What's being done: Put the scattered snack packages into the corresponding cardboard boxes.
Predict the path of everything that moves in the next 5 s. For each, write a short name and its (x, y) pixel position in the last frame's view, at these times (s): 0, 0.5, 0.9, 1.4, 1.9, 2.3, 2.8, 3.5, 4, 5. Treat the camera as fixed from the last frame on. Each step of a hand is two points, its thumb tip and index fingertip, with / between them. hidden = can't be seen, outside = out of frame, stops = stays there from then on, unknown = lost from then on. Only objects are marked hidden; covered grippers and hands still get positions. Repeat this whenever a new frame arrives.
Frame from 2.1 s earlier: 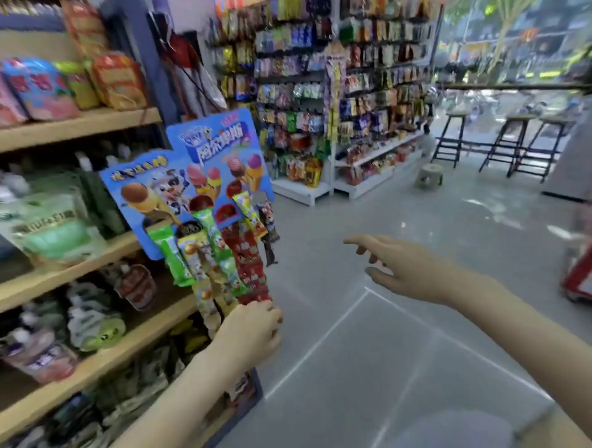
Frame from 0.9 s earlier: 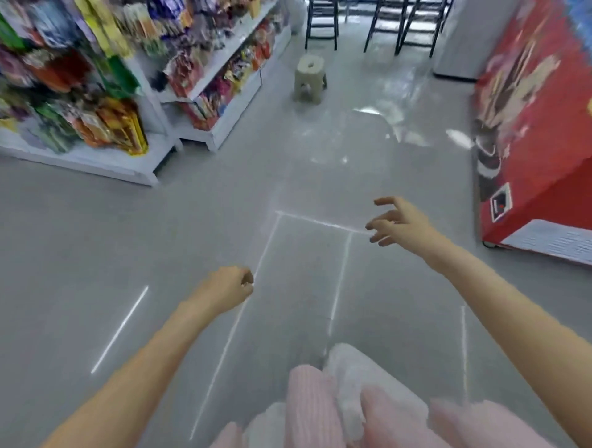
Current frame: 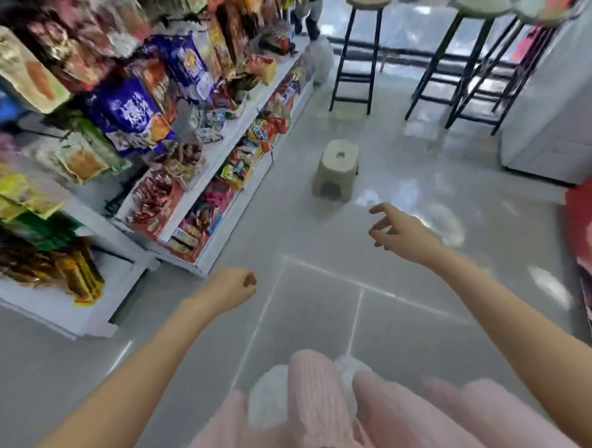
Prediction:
blue-and-white chocolate packet: hidden hidden hidden hidden hidden (288, 90) (288, 90) (287, 90) (287, 82) (274, 109)
left hand: (250, 283)/(252, 280) (253, 117)/(253, 122) (241, 68)/(241, 74) (255, 36)/(255, 42) (278, 55)/(278, 59) (280, 107)/(280, 109) (279, 109)/(277, 108) (280, 107)/(277, 102) (281, 101)/(276, 97) (275, 109)/(274, 108)
right hand: (372, 228)/(367, 211) (327, 74)/(325, 70) (285, 26)/(282, 25) (279, 6)/(275, 7) (296, 42)/(293, 44) (288, 88)/(284, 87) (297, 100)/(290, 94) (289, 92)/(287, 89) (292, 77)/(291, 75) (279, 103)/(278, 98)

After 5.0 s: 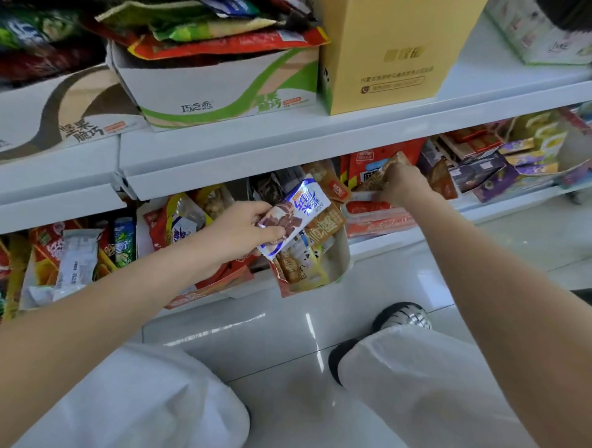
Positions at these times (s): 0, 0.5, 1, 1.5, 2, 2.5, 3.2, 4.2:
blue-and-white chocolate packet: (294, 217) (293, 215) (105, 124) (35, 119) outside outside outside outside
brown-and-white chocolate packet: (372, 192) (424, 189) (213, 57) (77, 111) (33, 93) (68, 74) stops
left hand: (284, 228)/(288, 220) (283, 222)/(293, 221) (72, 142)/(108, 136) outside/(16, 120) outside outside outside outside
right hand: (371, 194)/(389, 174) (443, 184)/(437, 190) (227, 64)/(200, 26) outside/(42, 22) outside/(9, 52) (8, 87)/(70, 103) outside outside

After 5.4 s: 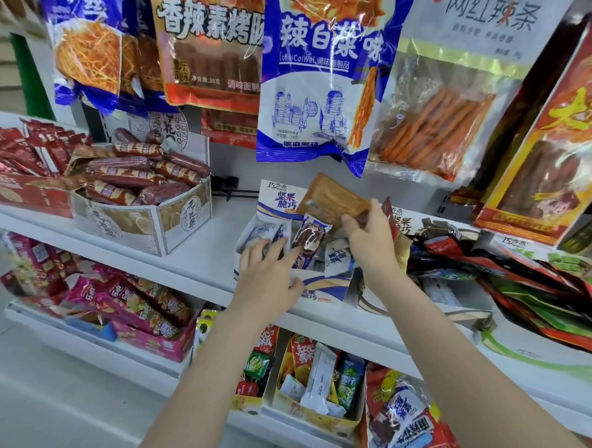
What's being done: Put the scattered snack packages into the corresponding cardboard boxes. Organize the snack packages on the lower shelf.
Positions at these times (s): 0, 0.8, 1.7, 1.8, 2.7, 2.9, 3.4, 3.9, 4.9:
orange-brown tofu snack packet: (331, 203) (474, 362) outside outside outside outside (461, 447) (431, 442) (445, 432)
black cola and lime candy pouch: hidden hidden hidden hidden hidden (427, 432) (379, 434) (377, 433) (377, 441)
red and yellow snack packets: (421, 430) (421, 430) (421, 430) (421, 430) (422, 440) (399, 413) (376, 394) (377, 395) (379, 390)
left hand: (300, 271)/(301, 236) (394, 330)/(403, 338) (397, 428)/(404, 420) (381, 425)/(387, 410) (438, 426)/(490, 409) (419, 432)/(427, 423) (378, 430)/(383, 417) (378, 431)/(381, 411) (368, 431)/(379, 411)
right hand: (346, 210)/(348, 205) (499, 372)/(508, 382) outside outside outside outside (481, 436)/(473, 441) (456, 444)/(451, 437) (469, 434)/(463, 400)

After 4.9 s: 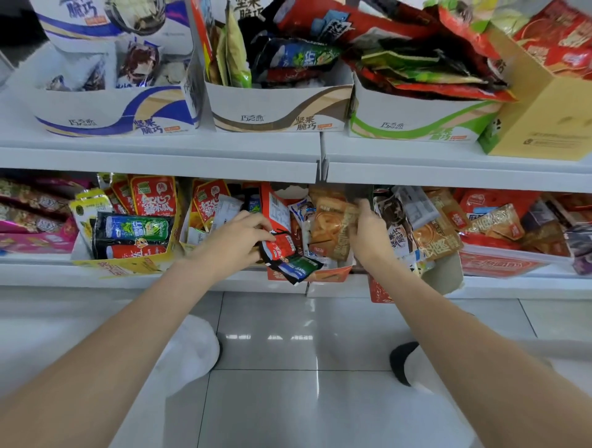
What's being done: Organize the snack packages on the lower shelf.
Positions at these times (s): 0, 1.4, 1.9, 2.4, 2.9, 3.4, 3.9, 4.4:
orange-brown tofu snack packet: (331, 226) (349, 223) (349, 223) (349, 223) hidden hidden hidden hidden
orange-brown tofu snack packet: (437, 240) (429, 235) (491, 237) (381, 248) (327, 237) (331, 247) stops
black cola and lime candy pouch: (289, 257) (284, 237) (284, 237) (284, 237) (289, 248) stops
left hand: (263, 246)/(276, 230) (396, 266)/(396, 239) (413, 260)/(407, 207) (366, 257)/(371, 255) (286, 233)/(281, 235) (271, 235)/(269, 209) stops
right hand: (356, 224)/(353, 200) (446, 226)/(443, 231) (535, 224)/(537, 232) (404, 253)/(404, 235) (351, 225)/(338, 202) (301, 227)/(308, 198) (302, 224)/(305, 194) (301, 236)/(301, 196)

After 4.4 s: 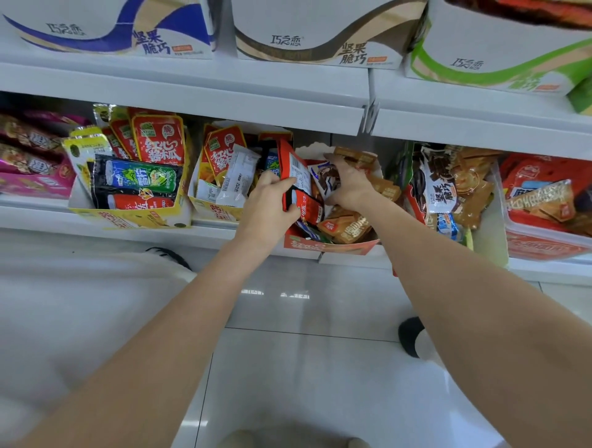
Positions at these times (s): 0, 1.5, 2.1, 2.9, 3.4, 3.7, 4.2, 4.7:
blue-and-white chocolate packet: (325, 177) (324, 95) outside outside outside outside outside outside
light-blue white chocolate packet: hidden (385, 120) outside outside outside outside outside outside
black cola and lime candy pouch: (307, 212) (303, 199) stops
left hand: (295, 198)/(292, 168) (305, 108)/(326, 109) outside outside outside outside outside (40, 15)/outside
right hand: (322, 200)/(326, 153) (423, 10)/(453, 40) outside outside outside outside outside (186, 16)/outside

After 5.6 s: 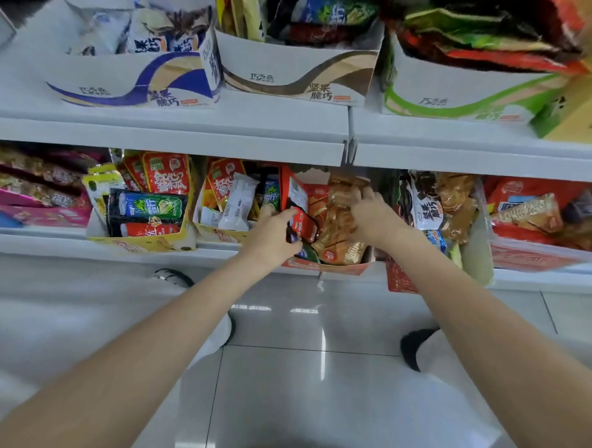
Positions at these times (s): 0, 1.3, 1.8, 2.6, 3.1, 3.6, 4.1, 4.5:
orange-brown tofu snack packet: (339, 229) (349, 201) stops
black cola and lime candy pouch: (303, 231) (303, 226) (329, 248) (559, 200) (542, 213) (498, 197) (557, 212) (551, 211)
red and yellow snack packets: (293, 194) (295, 197) (300, 216) (334, 215) stops
left hand: (302, 238)/(298, 202) (293, 218)/(289, 222) (289, 230)/(292, 214) (430, 218)/(442, 199) (422, 245)/(415, 237) (412, 267)/(419, 238) (437, 222)/(479, 200) (439, 227)/(453, 203)
right hand: (349, 235)/(354, 193) (310, 253)/(315, 219) (331, 249)/(330, 238) (590, 224)/(585, 215) (561, 221)/(551, 217) (540, 204)/(521, 194) outside/(572, 224) (585, 234)/(575, 226)

